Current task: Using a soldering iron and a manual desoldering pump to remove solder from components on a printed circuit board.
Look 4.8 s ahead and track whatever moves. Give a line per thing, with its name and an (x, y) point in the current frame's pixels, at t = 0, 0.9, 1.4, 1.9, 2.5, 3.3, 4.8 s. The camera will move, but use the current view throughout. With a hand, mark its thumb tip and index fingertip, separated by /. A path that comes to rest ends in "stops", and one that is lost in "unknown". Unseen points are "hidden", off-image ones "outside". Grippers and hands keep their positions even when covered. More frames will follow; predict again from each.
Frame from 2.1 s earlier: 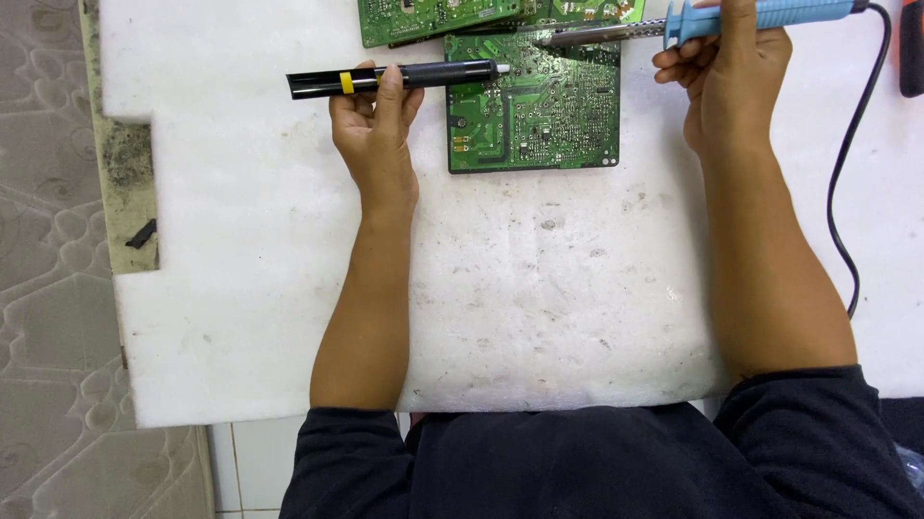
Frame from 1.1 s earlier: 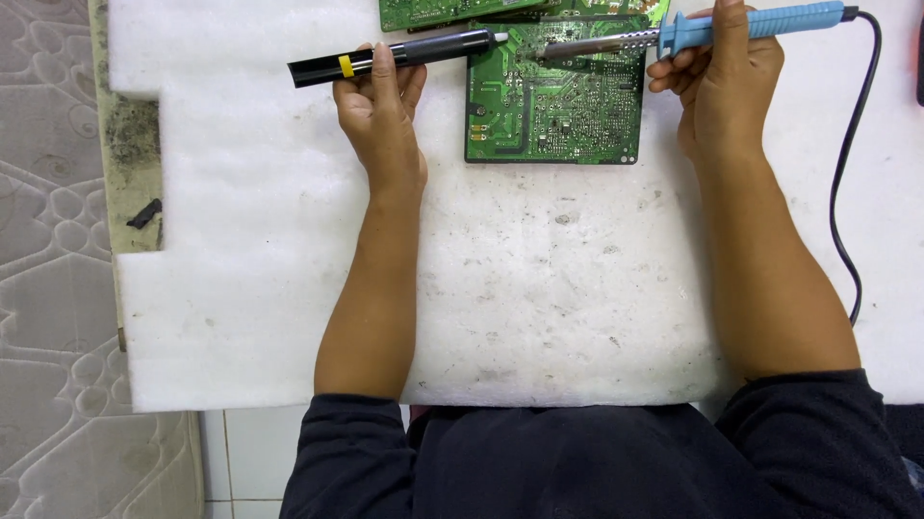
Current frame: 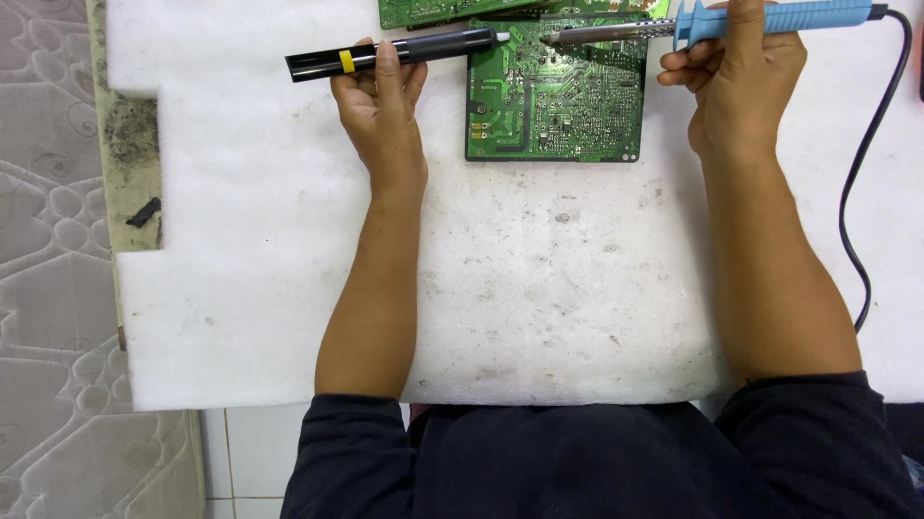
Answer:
left hand: (384, 52)/(370, 45) (387, 52)/(369, 43) (388, 53)/(369, 42) (390, 54)/(372, 42) (400, 55)/(377, 40) (402, 54)/(380, 39) (424, 59)/(394, 40)

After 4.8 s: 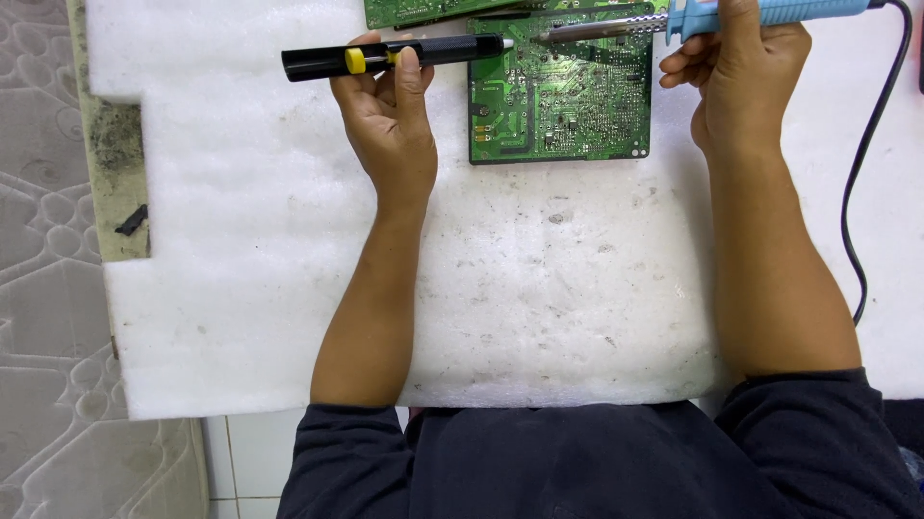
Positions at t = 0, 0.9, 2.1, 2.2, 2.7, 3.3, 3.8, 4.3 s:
black and yellow desoldering pump: (396, 55) (395, 54) (402, 58) (407, 59) (412, 59) stops
left hand: (408, 61)/(377, 42) (405, 60)/(377, 40) (412, 65)/(383, 42) (419, 66)/(389, 42) (426, 68)/(397, 45) (437, 75)/(405, 48) stops

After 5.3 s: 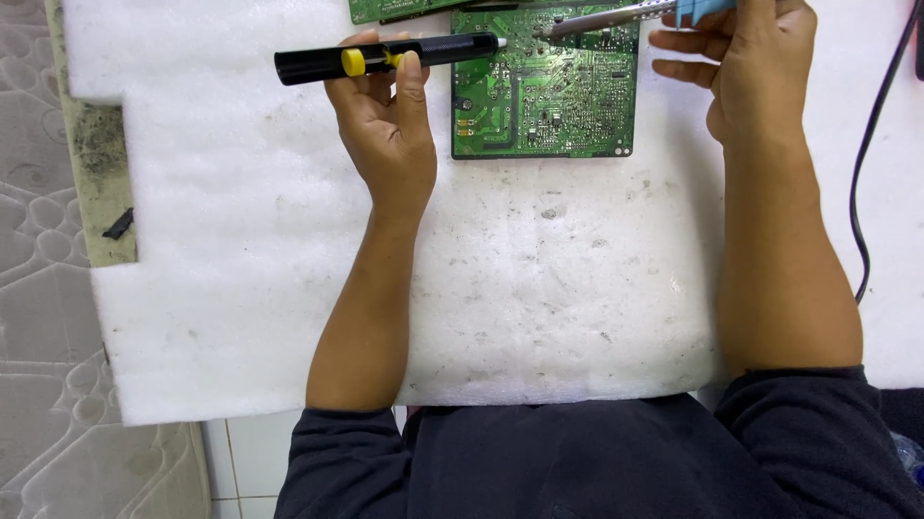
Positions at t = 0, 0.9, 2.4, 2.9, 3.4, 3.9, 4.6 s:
blue-handled soldering iron: (702, 4) (684, 3) (682, 2) (691, 11) outside outside (681, 1)
right hand: outside outside/(682, 18) outside/(677, 15) outside/(700, 5) outside outside outside/(672, 0)

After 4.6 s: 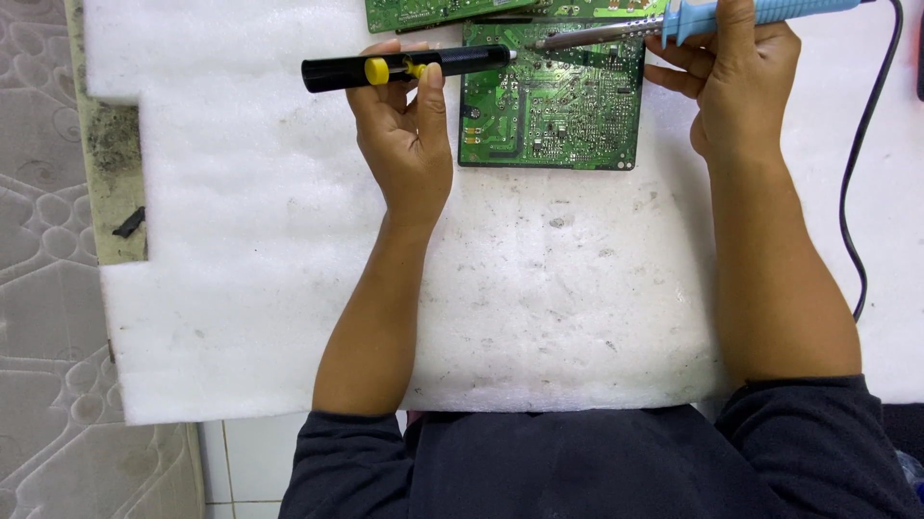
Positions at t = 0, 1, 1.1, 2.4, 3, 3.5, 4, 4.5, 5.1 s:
black and yellow desoldering pump: (409, 66) (397, 67) (396, 68) (389, 72) (387, 70) (381, 91) (291, 108) (315, 36) (348, 65)
blue-handled soldering iron: (692, 20) (689, 24) (693, 22) (707, 20) (714, 21) (761, 3) (753, 10) (736, 22) (691, 39)
left hand: (433, 75)/(400, 50) (403, 70)/(383, 45) (401, 69)/(380, 43) (415, 71)/(376, 42) (399, 65)/(370, 41) (332, 67)/(356, 39) (106, 156)/(308, 148) (251, 4)/outside (229, 19)/outside
right hand: outside/(682, 19) outside/(681, 24) outside/(682, 25) outside/(705, 14) outside/(710, 29) outside/(769, 4) outside/(743, 11) outside/(730, 20) outside/(678, 50)

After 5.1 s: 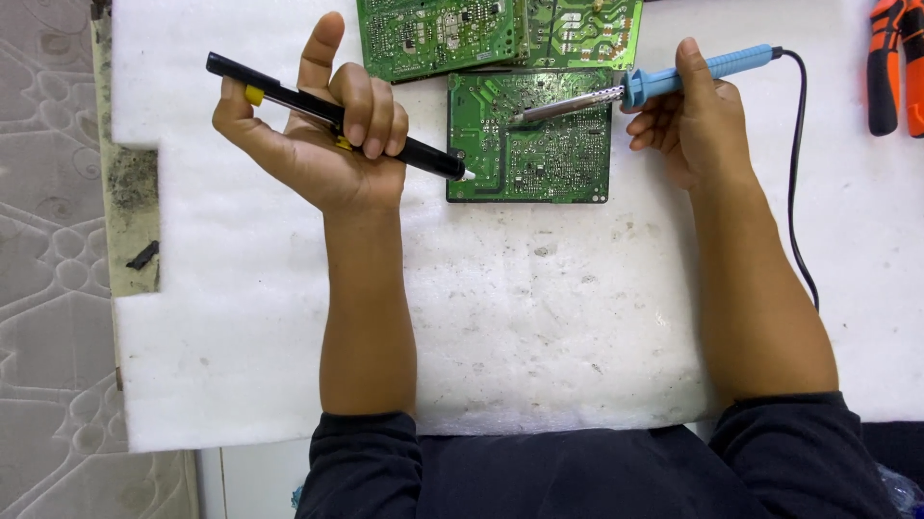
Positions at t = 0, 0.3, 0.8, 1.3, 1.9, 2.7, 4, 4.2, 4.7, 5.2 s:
black and yellow desoldering pump: (339, 118) (348, 130) (510, 175) (502, 143) (557, 192) (641, 156) (526, 182) (523, 178) (504, 165) (494, 123)
blue-handled soldering iron: (647, 87) (630, 96) stops
left hand: (236, 85)/(348, 22) (246, 99)/(368, 34) (488, 150)/(559, 103) (502, 100)/(539, 61) (563, 147)/(612, 146) (616, 177)/(583, 181) (486, 182)/(504, 188) (502, 178)/(503, 183) (518, 152)/(489, 169) (478, 112)/(456, 40)
right hand: (685, 41)/(642, 94) (642, 88)/(627, 165) (541, 223)/(546, 236) (515, 211)/(543, 224) (525, 216)/(525, 227) (829, 126)/(699, 107) (587, 199)/(609, 187) (594, 200)/(609, 183) (629, 189)/(615, 157) (594, 191)/(564, 178)

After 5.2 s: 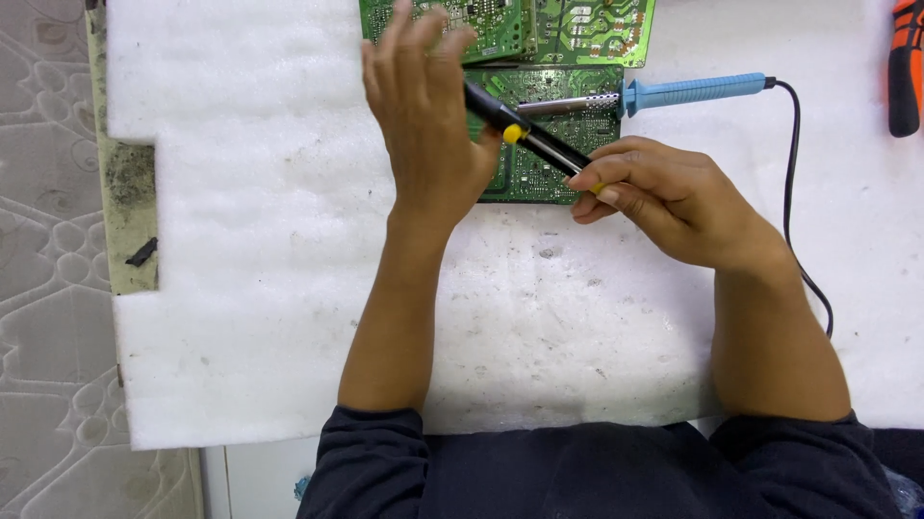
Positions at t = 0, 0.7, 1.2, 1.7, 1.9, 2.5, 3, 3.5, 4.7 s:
black and yellow desoldering pump: (505, 121) (445, 146) (488, 166) (485, 161) (485, 161) (598, 102) (370, 18) (364, 64) (399, 62)
blue-handled soldering iron: (640, 97) (640, 97) (640, 97) (640, 97) (640, 97) (640, 97) (640, 97) (656, 87) (737, 80)
left hand: (488, 107)/(467, 33) (372, 49)/(419, 100) (419, 79)/(464, 126) (422, 68)/(458, 116) (419, 70)/(455, 115) (573, 134)/(539, 31) (391, 47)/outside (365, 43)/(372, 23) (412, 47)/(404, 22)
right hand: (608, 194)/(576, 180) (524, 227)/(525, 189) (537, 217)/(555, 207) (532, 218)/(536, 196) (533, 218)/(534, 189) (738, 79)/(670, 99) (653, 128)/(665, 177) (722, 40)/(678, 73) (826, 25)/(760, 70)

